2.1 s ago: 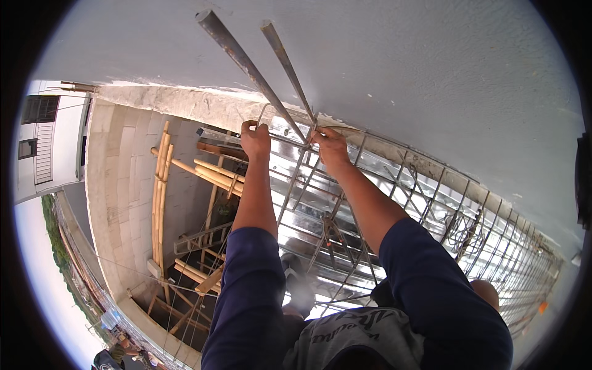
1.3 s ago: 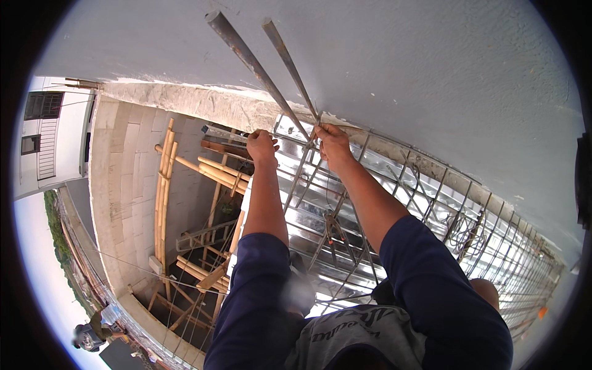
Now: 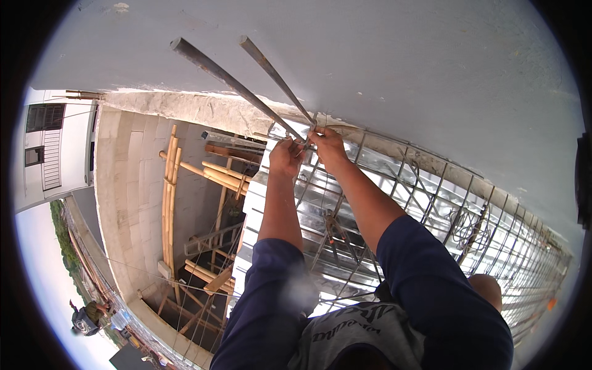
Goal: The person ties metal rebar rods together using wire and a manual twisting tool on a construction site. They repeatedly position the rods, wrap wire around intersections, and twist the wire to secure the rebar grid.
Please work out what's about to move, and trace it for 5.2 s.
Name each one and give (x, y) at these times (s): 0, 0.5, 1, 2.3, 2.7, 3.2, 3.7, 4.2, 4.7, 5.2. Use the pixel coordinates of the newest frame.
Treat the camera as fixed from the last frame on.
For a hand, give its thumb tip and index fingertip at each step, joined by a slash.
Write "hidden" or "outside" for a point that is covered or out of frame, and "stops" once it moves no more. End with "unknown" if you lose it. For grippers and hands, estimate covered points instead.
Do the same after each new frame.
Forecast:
rectangular rebar stirrup: (289, 131) (276, 124) (271, 124) (283, 121) (290, 124) (284, 125) (285, 125) (286, 126) (282, 123) (275, 120)
left hand: (289, 140)/(291, 137) (285, 135)/(286, 125) (295, 145)/(292, 121) (304, 129)/(306, 109) (306, 131)/(309, 114) (302, 132)/(303, 111) (306, 121)/(305, 111) (303, 122)/(309, 117) (301, 128)/(303, 111) (306, 131)/(304, 117)
right hand: (308, 132)/(310, 130) (305, 126)/(305, 126) (302, 121)/(299, 122) (339, 143)/(338, 137) (333, 136)/(330, 129) (336, 143)/(332, 138) (332, 137)/(326, 131) (359, 151)/(355, 144) (336, 135)/(336, 136) (298, 120)/(300, 127)

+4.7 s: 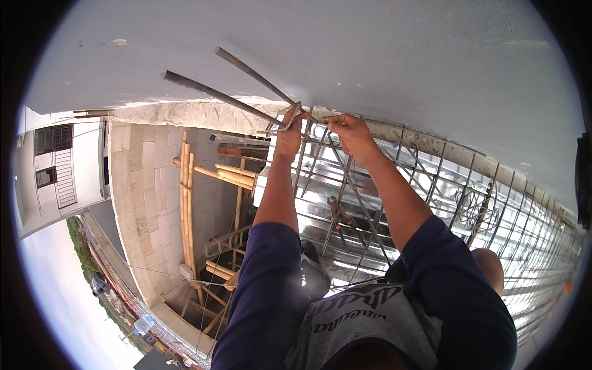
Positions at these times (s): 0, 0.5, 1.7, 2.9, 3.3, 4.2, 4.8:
rectangular rebar stirrup: (281, 119) (274, 117) (289, 127) (288, 130) (288, 130) (285, 129) (294, 126)
left hand: (298, 121)/(299, 106) (302, 124)/(300, 111) (289, 137)/(285, 139) (319, 154)/(322, 155) (308, 153)/(314, 155) (281, 122)/(282, 118) (302, 111)/(300, 115)
right hand: (329, 125)/(330, 126) (293, 115)/(297, 121) (311, 129)/(318, 132) (343, 152)/(338, 150) (336, 149)/(333, 153) (331, 133)/(328, 132) (328, 124)/(320, 118)

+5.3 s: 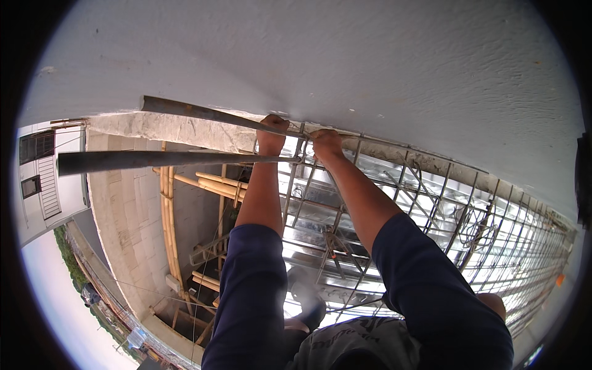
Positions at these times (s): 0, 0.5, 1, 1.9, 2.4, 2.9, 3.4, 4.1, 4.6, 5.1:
left hand: (287, 123)/(283, 123) (283, 126)/(278, 126) (284, 128)/(282, 128) (282, 134)/(282, 137) (285, 136)/(287, 141) (295, 150)/(296, 150) (306, 138)/(307, 142) (292, 131)/(295, 131) (262, 152)/(259, 154) (259, 141)/(256, 141)
right hand: (314, 140)/(308, 139) (307, 142)/(305, 138) (321, 143)/(322, 139) (316, 135)/(314, 133) (302, 138)/(306, 136) (304, 139)/(308, 138) (306, 141)/(311, 138) (299, 143)/(305, 140) (301, 142)/(309, 139) (304, 143)/(307, 139)

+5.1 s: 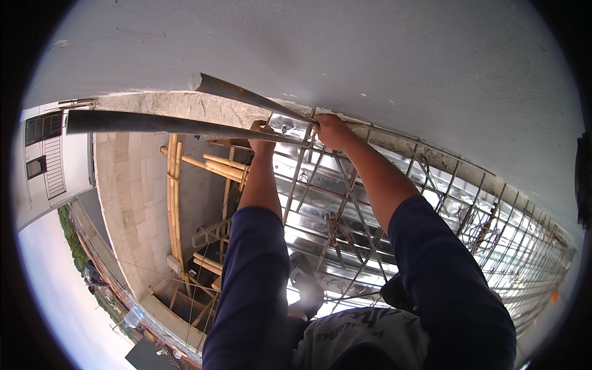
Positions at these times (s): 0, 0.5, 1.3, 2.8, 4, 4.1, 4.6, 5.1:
thin piece of tie wire: hidden hidden hidden hidden (419, 144) (419, 144) (387, 141) (337, 156)
left hand: (267, 125)/(264, 124) (289, 130)/(293, 114) (312, 120)/(309, 118) (302, 99)/(299, 100) (283, 96)/(282, 95) (278, 95)/(277, 96) (285, 105)/(283, 102) (303, 115)/(300, 114)
right hand: (313, 128)/(315, 125) (310, 128)/(310, 125) (322, 125)/(322, 123) (388, 162)/(389, 160) (439, 153)/(431, 151) (437, 152)/(429, 150) (393, 151)/(394, 153) (339, 158)/(334, 164)

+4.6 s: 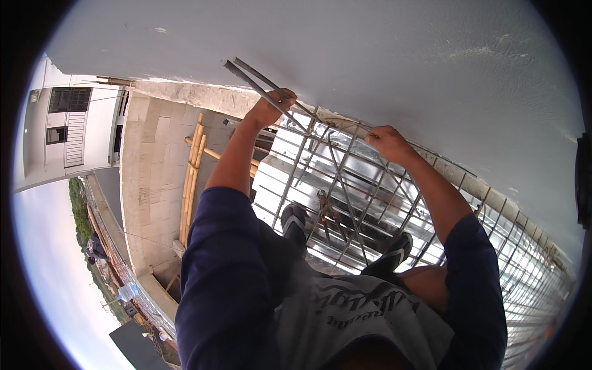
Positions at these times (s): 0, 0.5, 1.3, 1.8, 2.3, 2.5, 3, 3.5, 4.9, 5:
rectangular rebar stirrup: (298, 121) (298, 122) (299, 123) (312, 123) (306, 116) (308, 120) stops
thin piece of tie wire: (364, 131) (332, 145) (303, 87) (301, 91) (303, 90) (306, 91) (337, 114) (332, 127) (328, 134) (328, 134)
left hand: (292, 101)/(293, 100) (306, 110)/(304, 110) (311, 112)/(315, 106) (298, 118)/(301, 118) (288, 114)/(288, 111) (289, 119)/(289, 116) (289, 121)/(289, 118) (287, 118)/(286, 118) (329, 127)/(324, 116) (330, 129)/(326, 113)
right hand: (369, 138)/(371, 142) (333, 147)/(329, 152) (302, 102)/(308, 101) (304, 104)/(307, 107) (308, 106)/(311, 106) (308, 106)/(313, 105) (334, 125)/(338, 129) (331, 134)/(331, 132) (330, 140)/(327, 132) (330, 140)/(328, 132)

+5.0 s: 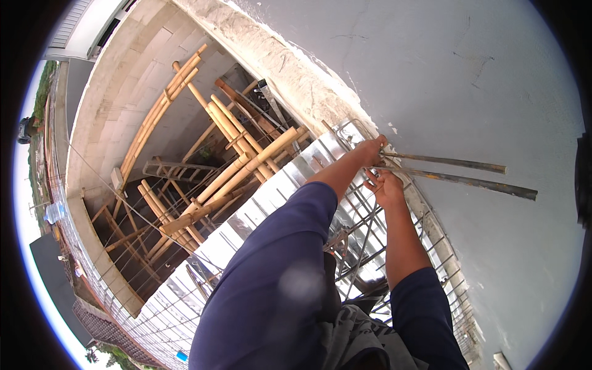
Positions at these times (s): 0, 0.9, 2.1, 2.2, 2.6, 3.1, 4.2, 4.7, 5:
thin piece of tie wire: (376, 169) (380, 173) (401, 225) (399, 224) (395, 233) (384, 241) (429, 232) (433, 215) (434, 217)
right hand: (378, 178)/(375, 166) (384, 176)/(381, 164) (407, 225)/(400, 224) (405, 226)/(399, 224) (401, 231)/(396, 232) (388, 242)/(384, 241) (454, 205)/(460, 191) (451, 172)/(473, 154) (457, 168)/(465, 155)

